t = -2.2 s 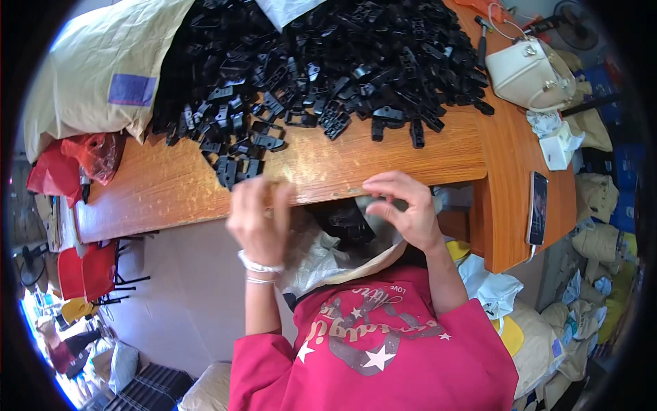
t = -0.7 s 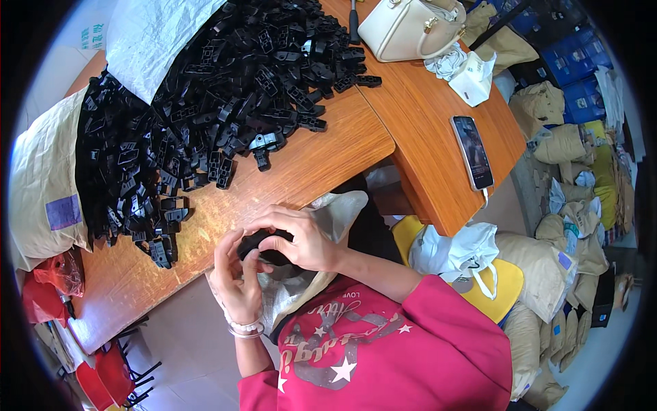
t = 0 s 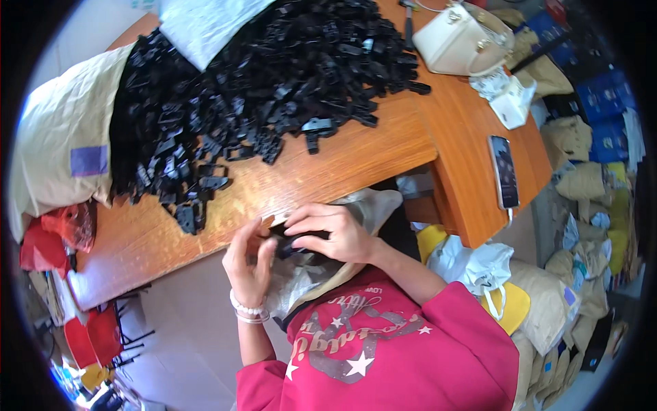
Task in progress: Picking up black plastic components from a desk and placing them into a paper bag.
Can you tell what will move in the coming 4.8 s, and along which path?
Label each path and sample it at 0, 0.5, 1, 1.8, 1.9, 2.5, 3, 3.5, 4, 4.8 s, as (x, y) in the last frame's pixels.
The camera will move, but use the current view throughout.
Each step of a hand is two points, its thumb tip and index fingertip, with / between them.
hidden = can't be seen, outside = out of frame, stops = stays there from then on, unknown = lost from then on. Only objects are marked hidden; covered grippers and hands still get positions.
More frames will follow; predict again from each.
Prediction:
black plastic frame piece: hidden (200, 188) (263, 203) (267, 211) (264, 212) (269, 211) hidden hidden hidden hidden
black plastic insert piece: (318, 124) (320, 127) (288, 192) (282, 199) (277, 205) (276, 207) hidden hidden hidden hidden
black plastic frame piece: hidden hidden hidden hidden hidden hidden hidden (237, 178) (245, 186) (266, 205)
black plastic insert piece: hidden hidden hidden hidden hidden hidden hidden (313, 156) (293, 175) (281, 202)
left hand: (265, 239)/(257, 224) (214, 197)/(206, 178) (251, 201)/(248, 195) (268, 217)/(258, 195) (269, 220)/(258, 198) (268, 218)/(262, 200) (248, 213)/(241, 203) (237, 187)/(231, 172) (241, 197)/(229, 177) (274, 213)/(273, 193)
right hand: (298, 242)/(291, 232) (326, 134)/(327, 118) (300, 196)/(296, 182) (291, 198)/(285, 192) (287, 204)/(283, 196) (282, 215)/(276, 195) (295, 211)/(291, 205) (314, 162)/(320, 149) (303, 180)/(302, 169) (290, 213)/(284, 198)

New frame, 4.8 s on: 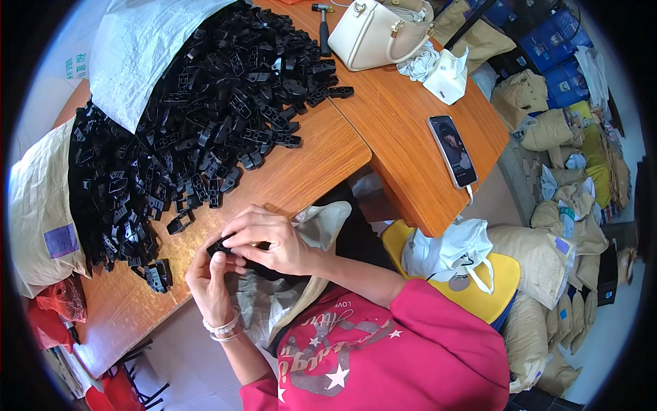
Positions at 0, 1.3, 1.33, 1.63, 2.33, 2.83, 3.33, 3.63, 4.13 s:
black plastic frame piece: (181, 222) (196, 230) (195, 233) (213, 243) (224, 260) hidden hidden hidden hidden
black plastic insert piece: hidden hidden hidden (248, 196) (241, 256) hidden hidden hidden hidden
black plastic frame piece: hidden hidden hidden hidden hidden hidden (180, 247) (212, 244) (225, 243)
black plastic insert piece: hidden hidden hidden hidden hidden (216, 194) (217, 198) (219, 224) (225, 236)
left hand: (226, 253)/(221, 235) (200, 240)/(196, 232) (203, 242)/(198, 233) (218, 247)/(201, 235) (231, 261)/(222, 239) (189, 272)/(175, 272) (184, 252)/(176, 251) (227, 251)/(206, 231) (233, 249)/(223, 228)
right hand: (238, 251)/(228, 239) (244, 191)/(235, 177) (244, 194)/(237, 179) (249, 205)/(256, 196) (238, 256)/(227, 245) (254, 242)/(245, 236) (231, 206)/(217, 195) (236, 226)/(226, 210) (238, 239)/(226, 223)

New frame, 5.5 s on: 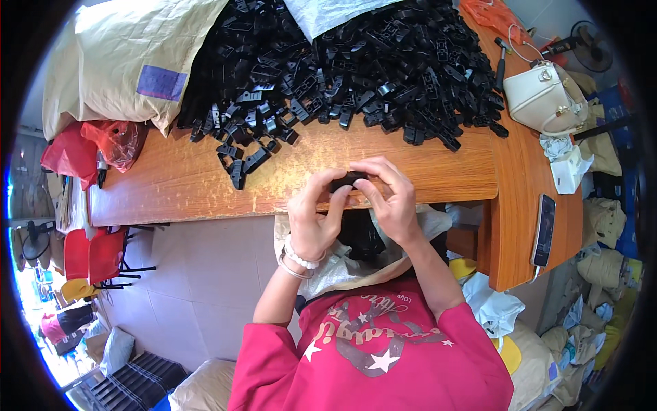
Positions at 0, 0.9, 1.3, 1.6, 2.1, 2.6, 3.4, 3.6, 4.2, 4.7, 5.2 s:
black plastic frame piece: hidden (318, 182) (327, 182) (328, 188) (335, 186) (334, 199) hidden hidden hidden hidden hidden
black plastic insert piece: hidden hidden (360, 164) (350, 188) (342, 186) (342, 198) hidden hidden hidden hidden hidden
black plastic frame piece: hidden hidden hidden hidden hidden hidden (277, 180) (304, 193) (336, 194) (329, 196) (332, 205)
black plastic insert piece: hidden hidden hidden hidden hidden hidden (415, 136) (417, 137) (378, 175) (351, 201) (347, 205)
left hand: (346, 190)/(342, 174) (310, 183)/(322, 170) (333, 189)/(332, 169) (334, 195)/(335, 181) (335, 190)/(337, 182) (327, 206)/(327, 185) (270, 182)/(268, 170) (296, 189)/(304, 181) (338, 204)/(339, 188) (337, 205)/(340, 191) (325, 213)/(324, 193)
right hand: (359, 182)/(356, 161) (408, 136)/(404, 116) (364, 181)/(366, 155) (354, 200)/(356, 179) (354, 196)/(355, 177) (352, 203)/(349, 186) (402, 156)/(405, 148) (412, 147)/(422, 137) (377, 186)/(380, 161) (351, 211)/(353, 190) (351, 213)/(353, 199)

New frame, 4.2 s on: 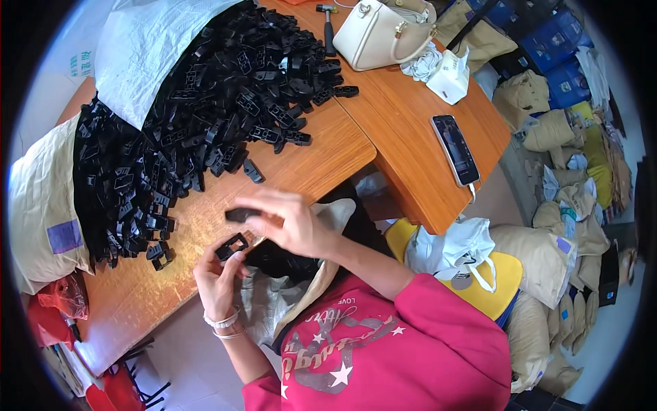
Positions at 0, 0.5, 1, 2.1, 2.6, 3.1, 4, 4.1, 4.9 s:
black plastic frame piece: (232, 247) (224, 254) (230, 260) hidden hidden hidden hidden hidden hidden
black plastic insert piece: (242, 215) (234, 251) (240, 253) hidden hidden hidden hidden hidden hidden
black plastic frame piece: (162, 260) (162, 260) (162, 260) (192, 245) (228, 247) (222, 254) (232, 253) (232, 252) hidden
black plastic insert piece: (253, 172) (253, 172) (253, 172) (257, 179) (238, 240) (239, 228) (239, 244) (239, 244) hidden
black plastic frame piece: (156, 251) (156, 251) (156, 251) (156, 251) (156, 251) (156, 251) (156, 251) (156, 251) (202, 240)
left hand: (238, 254)/(232, 240) (233, 257)/(231, 243) (232, 269)/(220, 253) (197, 254)/(191, 250) (241, 249)/(222, 239) (229, 257)/(216, 241) (234, 258)/(221, 245) (235, 259)/(221, 246) (185, 246)/(181, 244)
right hand: (249, 224)/(239, 201) (243, 257)/(232, 240) (245, 258)/(241, 245) (259, 187)/(265, 178) (244, 244)/(232, 226) (249, 236)/(239, 219) (246, 250)/(232, 231) (246, 250)/(233, 232) (257, 155)/(256, 123)

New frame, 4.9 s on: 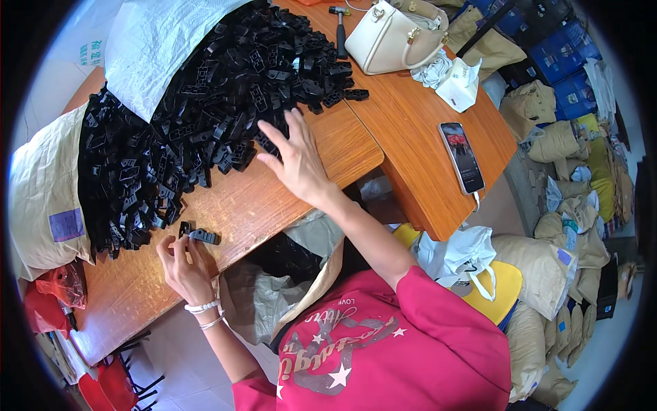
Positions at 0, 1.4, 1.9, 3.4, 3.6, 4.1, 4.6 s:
black plastic frame piece: (205, 236) (239, 234) (245, 238) (245, 250) (245, 250) hidden hidden
black plastic insert piece: hidden (298, 171) (247, 224) (255, 247) (255, 244) hidden hidden
black plastic frame piece: (186, 229) (186, 229) (186, 229) (186, 229) (186, 229) (188, 233) (205, 233)
left hand: (188, 241)/(184, 239) (236, 238)/(236, 235) (229, 241)/(237, 229) (251, 253)/(246, 235) (250, 256)/(238, 235) (192, 239)/(175, 237) (209, 240)/(195, 238)
right hand: (264, 154)/(265, 122) (300, 187)/(305, 182) (262, 235)/(262, 224) (262, 245)/(254, 232) (260, 247)/(250, 229) (262, 204)/(268, 186) (281, 185)/(284, 170)

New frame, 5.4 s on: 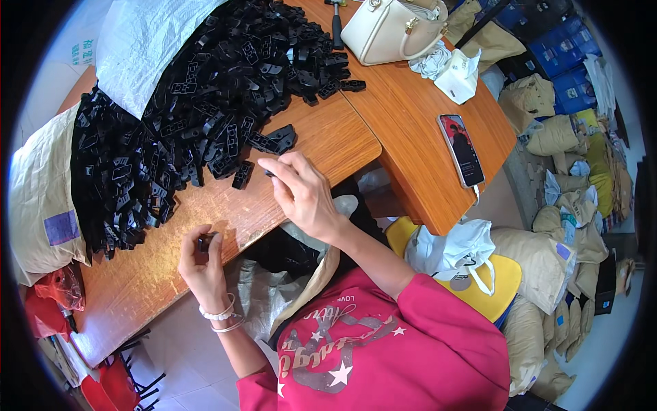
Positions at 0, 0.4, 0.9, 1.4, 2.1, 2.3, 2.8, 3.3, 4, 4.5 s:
black plastic frame piece: (204, 242) (229, 235) (242, 230) (244, 239) hidden hidden hidden hidden hidden hidden
black plastic insert piece: (271, 173) (269, 180) (259, 203) (253, 232) hidden hidden hidden hidden hidden hidden
black plastic frame piece: hidden hidden hidden hidden (170, 209) (175, 209) (247, 225) (255, 232) (246, 244) (248, 241)
black plastic insert piece: hidden hidden hidden hidden (282, 135) (281, 140) (292, 148) (303, 154) (254, 239) (256, 235)
left hand: (219, 238)/(201, 228) (235, 241)/(228, 228) (247, 237)/(242, 222) (252, 244)/(249, 227) (174, 213)/(165, 211) (181, 215)/(173, 212) (260, 226)/(243, 215) (268, 238)/(254, 222) (263, 250)/(259, 237) (253, 248)/(243, 225)
right hand: (276, 179)/(270, 162) (281, 183)/(282, 179) (273, 212)/(275, 202) (265, 242)/(257, 234) (288, 158)/(286, 142) (279, 153)/(281, 126) (293, 160)/(288, 144) (302, 168)/(302, 144) (265, 244)/(256, 229) (263, 241)/(250, 223)

